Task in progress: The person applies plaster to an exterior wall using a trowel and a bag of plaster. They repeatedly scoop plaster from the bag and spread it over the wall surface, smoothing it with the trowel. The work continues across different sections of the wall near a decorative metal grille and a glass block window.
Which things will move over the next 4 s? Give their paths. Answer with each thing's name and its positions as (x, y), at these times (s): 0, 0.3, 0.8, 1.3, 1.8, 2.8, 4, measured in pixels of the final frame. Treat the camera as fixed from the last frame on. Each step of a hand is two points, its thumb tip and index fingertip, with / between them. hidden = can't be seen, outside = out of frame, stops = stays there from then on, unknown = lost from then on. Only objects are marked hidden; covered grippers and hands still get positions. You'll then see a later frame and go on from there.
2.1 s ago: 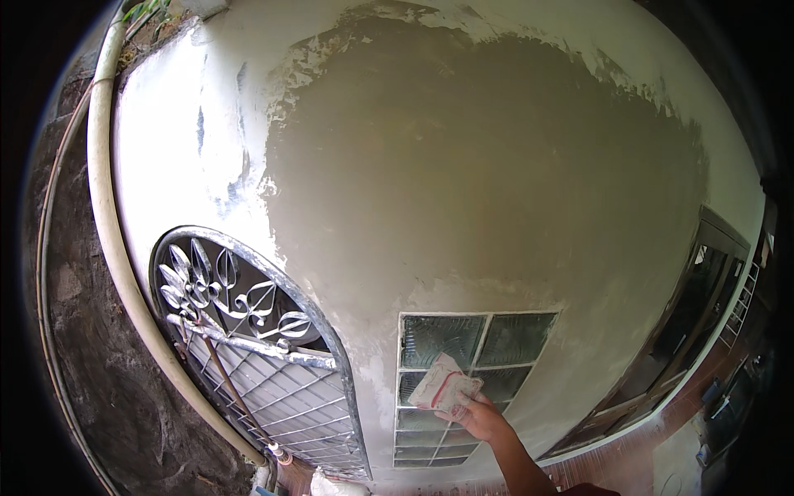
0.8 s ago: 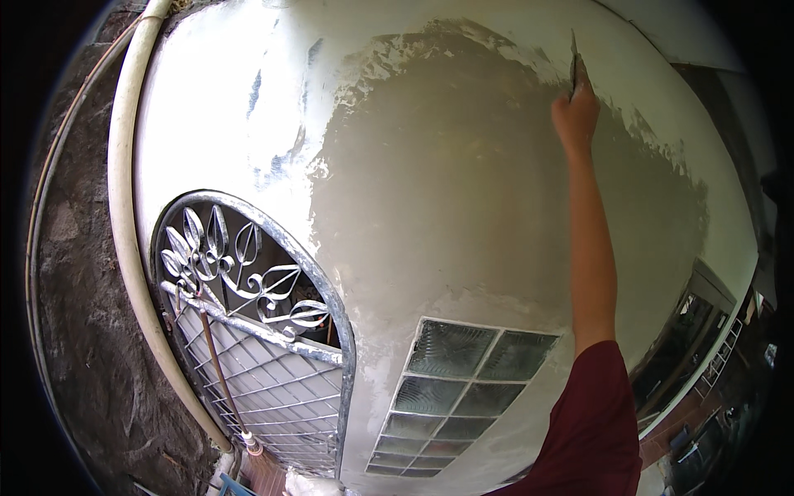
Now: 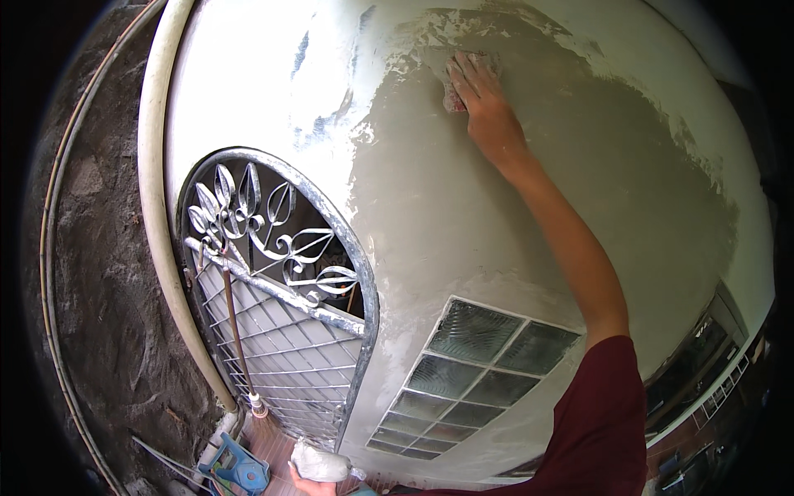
red plaster-covered scraper: (469, 79) (471, 41) (394, 153) (545, 18) (411, 141) (453, 41) (433, 95)
left hand: (291, 465)/(299, 446) (286, 472)/(294, 456) (291, 472)/(298, 455) (292, 478)/(296, 461) (292, 471)/(297, 455) (281, 472)/(283, 455) (288, 475)/(290, 460)
right hand: (480, 99)/(452, 63) (473, 61)/(452, 32) (406, 162)/(384, 143) (533, 42)/(525, 19) (434, 146)/(405, 139) (451, 57)/(435, 35) (429, 110)/(421, 84)

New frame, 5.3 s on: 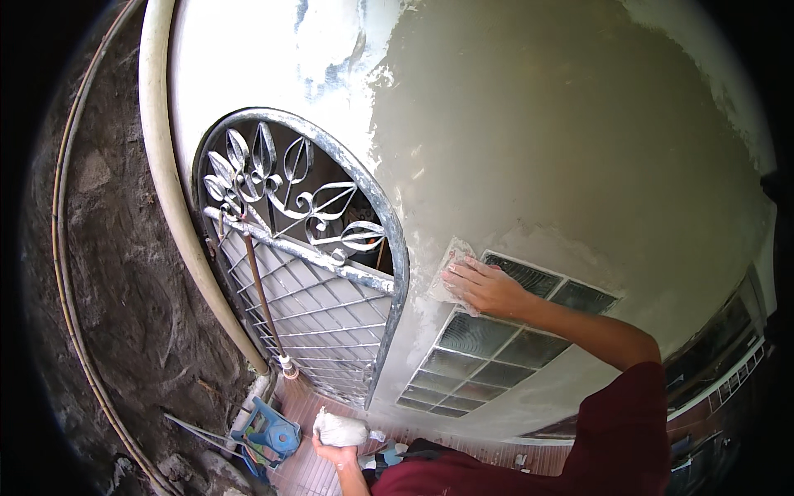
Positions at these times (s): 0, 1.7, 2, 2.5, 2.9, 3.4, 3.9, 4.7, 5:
red plaster-covered scraper: (455, 275) (424, 390) (427, 391) (437, 356) (467, 160) (409, 130) (433, 117) (394, 363) (388, 370)
plastic bag of plaster: (340, 429) (368, 400) (374, 399) (349, 395) (340, 414) (367, 410) (371, 416) (390, 396) (384, 401)
left hand: (313, 433)/(317, 418) (380, 387)/(378, 372) (390, 387)/(390, 375) (350, 381)/(352, 373) (331, 403)/(331, 391) (356, 397)/(357, 389) (362, 403)/(363, 395) (380, 387)/(369, 372) (374, 394)/(361, 380)
right hand: (462, 290)/(444, 273) (443, 387)/(420, 380) (444, 388)/(424, 381) (455, 358)/(440, 349) (476, 171)/(455, 143) (429, 139)/(402, 122) (461, 122)/(423, 103) (405, 367)/(388, 352) (416, 266)/(405, 238)

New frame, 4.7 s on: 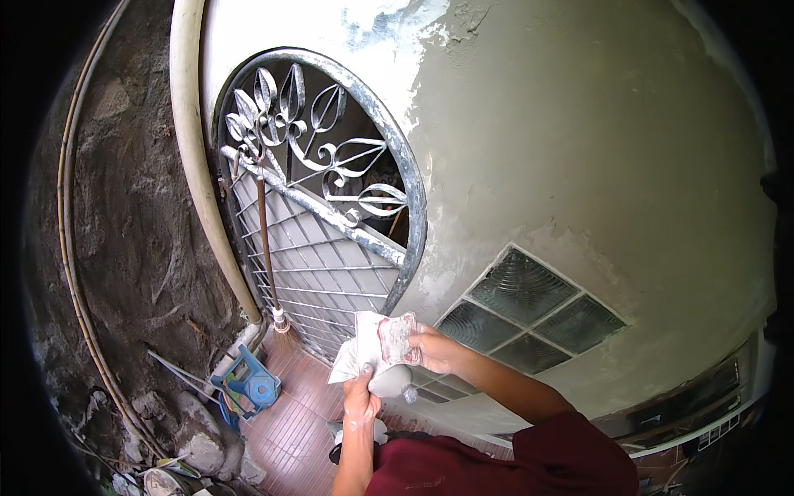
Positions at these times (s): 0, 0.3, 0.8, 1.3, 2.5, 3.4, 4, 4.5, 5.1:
red plaster-covered scraper: (388, 340) (380, 345) (377, 351) (373, 352) (351, 370) (269, 399) (324, 320) (526, 36) (475, 160)
plastic bag of plaster: (377, 373) (369, 377) (366, 381) (365, 382) (348, 403) (290, 435) (308, 370) (324, 389) (320, 391)
left hand: (368, 363)/(361, 344) (360, 368)/(351, 350) (354, 372)/(350, 358) (352, 373)/(349, 359) (339, 392)/(331, 380) (271, 431)/(262, 423) (271, 373)/(289, 353) (289, 381)/(307, 367) (287, 386)/(301, 373)
right hand: (399, 346)/(384, 327) (434, 243)/(428, 211) (493, 55)/(484, 26) (499, 36)/(486, 15) (280, 262)/(264, 264) (263, 349)/(246, 318) (346, 316)/(327, 312) (543, 57)/(520, 16) (486, 180)/(462, 165)

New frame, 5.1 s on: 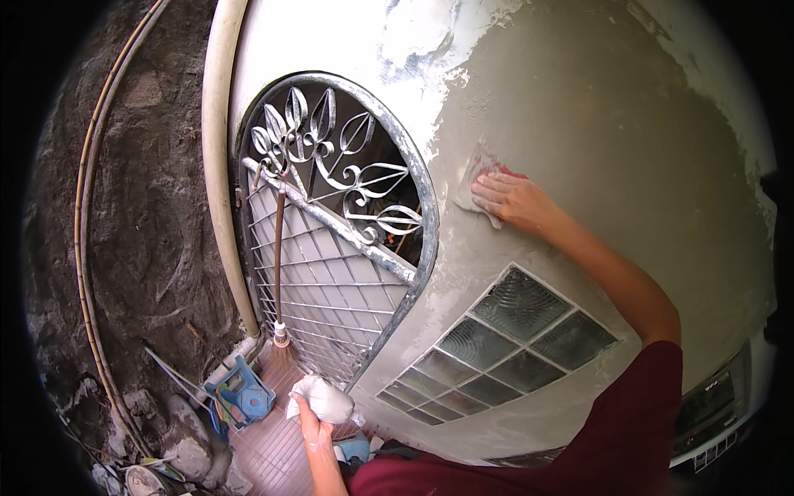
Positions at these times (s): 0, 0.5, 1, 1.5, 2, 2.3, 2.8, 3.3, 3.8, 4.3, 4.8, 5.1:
red plaster-covered scraper: (484, 188) (471, 86) (472, 148) (477, 240) (466, 84) (474, 241) (494, 66) (482, 299) (455, 342) (443, 351) (428, 375) (427, 381)
plastic bag of plaster: (323, 399) (319, 400) (323, 399) (338, 398) (331, 401) (339, 402) (337, 401) (341, 404) (349, 409) (357, 394) (357, 389) (363, 395)
left hand: (291, 392)/(305, 381) (285, 396)/(297, 383) (291, 397)/(302, 385) (306, 395)/(319, 382) (299, 398)/(309, 386) (306, 397)/(317, 385) (305, 392)/(319, 381) (309, 394)/(324, 384) (328, 395)/(333, 385) (351, 381)/(356, 366) (369, 373)/(366, 358) (375, 381)/(373, 365)
right hand: (493, 206)/(472, 192) (479, 102)/(462, 81) (487, 169)/(466, 155) (481, 252)/(464, 238) (474, 98)/(455, 76) (480, 256)/(461, 242) (503, 84)/(484, 56) (482, 317)/(470, 303) (469, 353)/(453, 343) (462, 354)/(447, 341) (448, 377)/(434, 358) (448, 381)/(436, 364)

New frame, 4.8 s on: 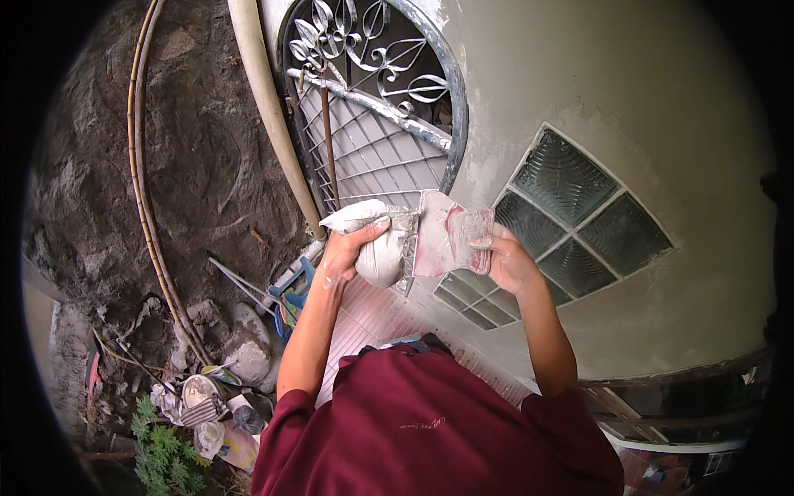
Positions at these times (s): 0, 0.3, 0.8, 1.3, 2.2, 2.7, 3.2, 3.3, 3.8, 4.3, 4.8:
red plaster-covered scraper: (454, 237) (454, 244) (452, 251) (485, 170) (454, 12) (454, 5) (503, 51) (476, 16) (467, 2) outside (516, 107)
plastic bag of plaster: (376, 243) (382, 251) (380, 253) (371, 253) (401, 278) (393, 274) (394, 262) (393, 263) (391, 268) (385, 269) (384, 277)
left hand: (387, 225)/(388, 212) (394, 236)/(396, 221) (397, 240)/(399, 226) (379, 243)/(381, 231) (406, 266)/(403, 256) (398, 262)/(393, 252) (397, 249)/(394, 239) (396, 247)/(394, 239) (393, 253)/(389, 243) (384, 254)/(381, 244) (384, 264)/(381, 253)
right hand: (475, 240)/(463, 221) (476, 246)/(464, 228) (473, 250)/(461, 234) (503, 166)/(484, 155) (479, 26)/(444, 20) (487, 20)/(463, 25) (529, 68)/(501, 68) (505, 30)/(473, 28) (464, 22)/(448, 4) (468, 28)/(447, 3) (512, 134)/(492, 118)

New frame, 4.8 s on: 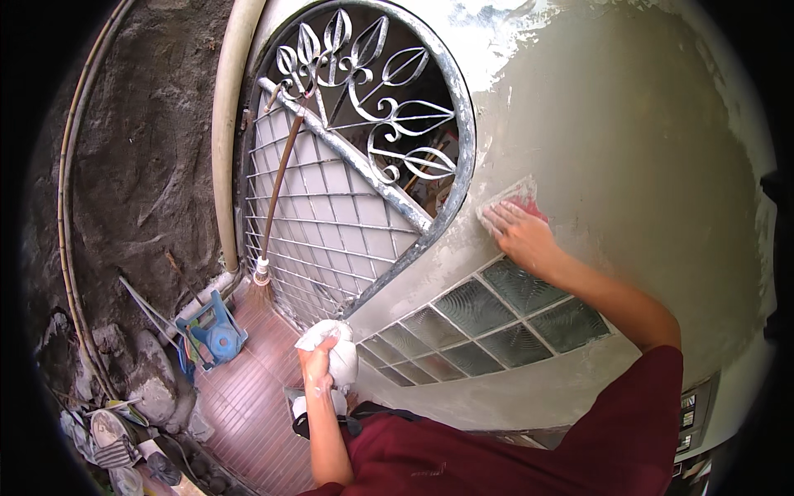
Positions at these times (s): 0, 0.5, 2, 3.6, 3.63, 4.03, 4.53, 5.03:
red plaster-covered scraper: (511, 208) (526, 108) (524, 290) (533, 301) (533, 301) (537, 305) (541, 311) (519, 304)
plastic bag of plaster: (335, 351) (340, 346) (443, 160) (436, 165) (438, 165) (441, 164) (430, 170) (364, 199)
left hand: (337, 338)/(331, 324) (345, 335)/(341, 319) (458, 152)/(469, 112) (453, 158)/(462, 131) (454, 157)/(463, 130) (458, 155)/(470, 128) (448, 164)/(455, 149) (370, 197)/(395, 151)
right hand: (500, 233)/(484, 212) (514, 137)/(496, 107) (546, 303)/(537, 271) (553, 307)/(545, 284) (553, 308)/(545, 285) (554, 311)/(546, 289) (558, 315)/(551, 295) (538, 310)/(528, 292)

